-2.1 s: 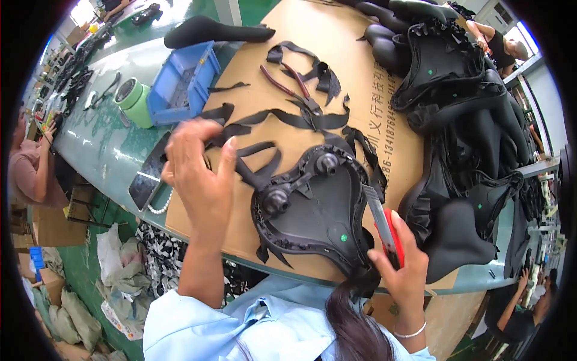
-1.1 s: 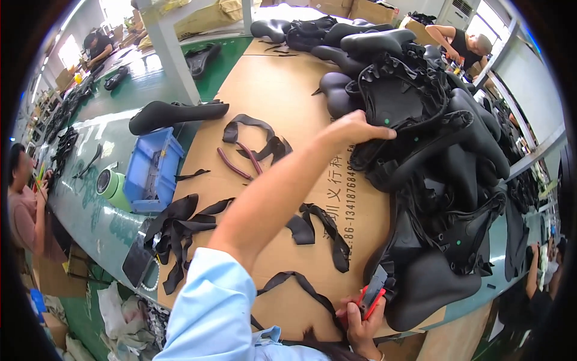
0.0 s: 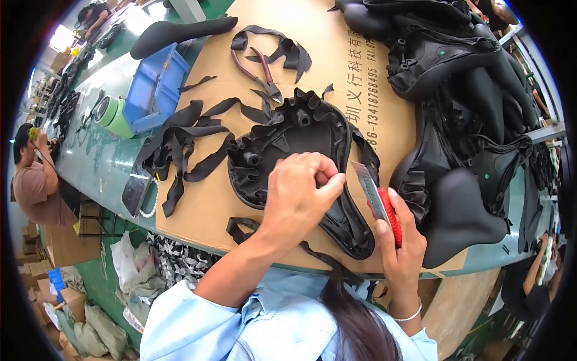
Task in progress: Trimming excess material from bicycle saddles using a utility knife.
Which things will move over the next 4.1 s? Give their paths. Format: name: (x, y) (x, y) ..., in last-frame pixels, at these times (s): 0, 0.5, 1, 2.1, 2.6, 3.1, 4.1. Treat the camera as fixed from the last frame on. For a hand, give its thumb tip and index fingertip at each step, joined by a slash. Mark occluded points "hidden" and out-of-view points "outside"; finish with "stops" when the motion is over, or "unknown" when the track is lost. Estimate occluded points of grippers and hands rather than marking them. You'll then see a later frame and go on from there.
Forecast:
red utility knife: (380, 206) (363, 203) (374, 241) (376, 270) (393, 248) (395, 222) (331, 258)
black bicycle saddle: (302, 162) (284, 162) (274, 175) (269, 195) (272, 184) (270, 177) (257, 194)
left hand: (339, 180)/(328, 179) (328, 189)/(317, 192) (336, 201)/(325, 199) (313, 201)/(312, 195) (327, 210)/(317, 206) (323, 207)/(317, 200) (341, 188)/(330, 183)
right hand: (382, 220)/(390, 193) (376, 225)/(375, 192) (385, 260)/(379, 226) (381, 287)/(361, 256) (403, 262)/(375, 240) (417, 240)/(385, 216) (336, 261)/(340, 225)

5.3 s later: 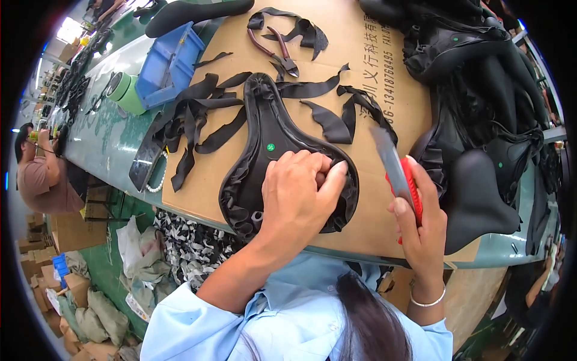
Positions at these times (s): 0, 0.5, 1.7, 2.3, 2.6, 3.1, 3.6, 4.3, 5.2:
red utility knife: (400, 180) (376, 203) (353, 206) (360, 208) (373, 191) (371, 182) (393, 233) (477, 206) (409, 167)
black bicycle saddle: (281, 167) (288, 173) (293, 140) (288, 139) (293, 124) (306, 227) (311, 218) outside hidden
black bicycle saddle: (453, 51) (453, 51) (453, 51) (453, 51) (453, 51) (453, 51) (453, 51) (453, 51) (318, 164)
long black strip of saddle cover: hidden hidden (315, 66) (332, 104) (307, 84) (268, 95) (242, 130) (274, 141) hidden
left hand: (341, 168)/(323, 179) (313, 169)/(316, 179) outside (328, 84)/(310, 90) (279, 48)/(293, 65) (236, 51)/(252, 102) (176, 61)/(165, 57) outside (340, 128)/(333, 122)
right hand: (400, 198)/(410, 162) (397, 229)/(377, 191) (362, 220)/(372, 172) (360, 221)/(365, 178) (380, 213)/(382, 165) (402, 201)/(370, 164) (363, 261)/(391, 214) (453, 202)/(476, 185) (399, 181)/(411, 161)

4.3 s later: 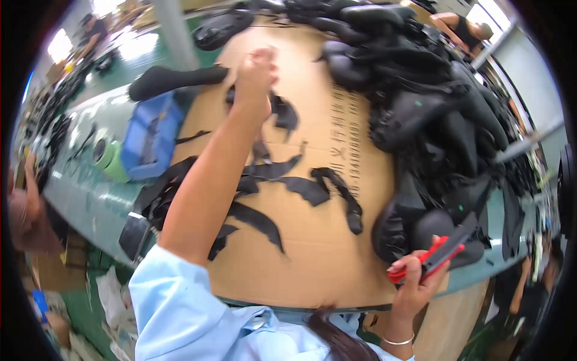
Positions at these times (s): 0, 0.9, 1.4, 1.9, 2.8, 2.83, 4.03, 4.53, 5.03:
red utility knife: (436, 255) (374, 233) (358, 250) (364, 262) (380, 303) (388, 297) (352, 282) (375, 268) (312, 193)
black bicycle saddle: (415, 116) (297, 249) (285, 244) (280, 243) (284, 250) (284, 250) (293, 242) (285, 256) (278, 256)
left hand: (272, 52)/(276, 61) (313, 214)/(307, 209) (313, 244)/(305, 247) (311, 255)/(300, 257) (318, 311)/(320, 293) (321, 307)/(321, 288) (328, 232)/(323, 228) (320, 219)/(317, 212) (312, 256)/(311, 250)
right hand: (414, 257)/(436, 237) (366, 246)/(376, 226) (359, 261)/(368, 234) (362, 278)/(362, 247) (377, 311)/(385, 287) (384, 308)/(393, 283) (358, 279)/(355, 249) (356, 290)/(353, 265) (313, 217)/(315, 196)

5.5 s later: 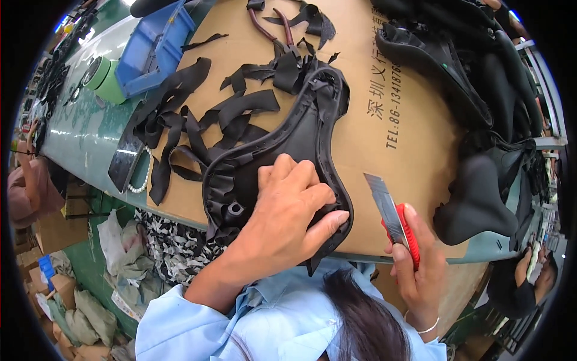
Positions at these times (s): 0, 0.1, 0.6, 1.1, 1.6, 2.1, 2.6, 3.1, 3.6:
red utility knife: (395, 221) (407, 210) (393, 198) (406, 166) (404, 201) (411, 166) (416, 166) (404, 178) (409, 183)
black bicycle saddle: (284, 176) (291, 172) (310, 165) (342, 135) (360, 117) (364, 115) (386, 125) (446, 120) (360, 135)
black strip of saddle cover: hidden hidden hidden hidden (385, 142) (401, 123) (426, 121) (453, 119) hidden
left hand: (339, 214)/(323, 204) (353, 193)/(338, 186) (351, 171)/(343, 182) (368, 148)/(356, 139) (370, 116)/(344, 117) (406, 102)/(384, 105) (409, 114)/(391, 111) (471, 84)/(464, 100) (375, 129)/(383, 121)
right hand: (402, 242)/(410, 200) (404, 235)/(415, 194) (402, 232)/(397, 190) (421, 192)/(416, 155) (402, 228)/(413, 183) (413, 187)/(414, 148) (416, 185)/(429, 149) (400, 199)/(417, 164) (413, 204)/(416, 164)

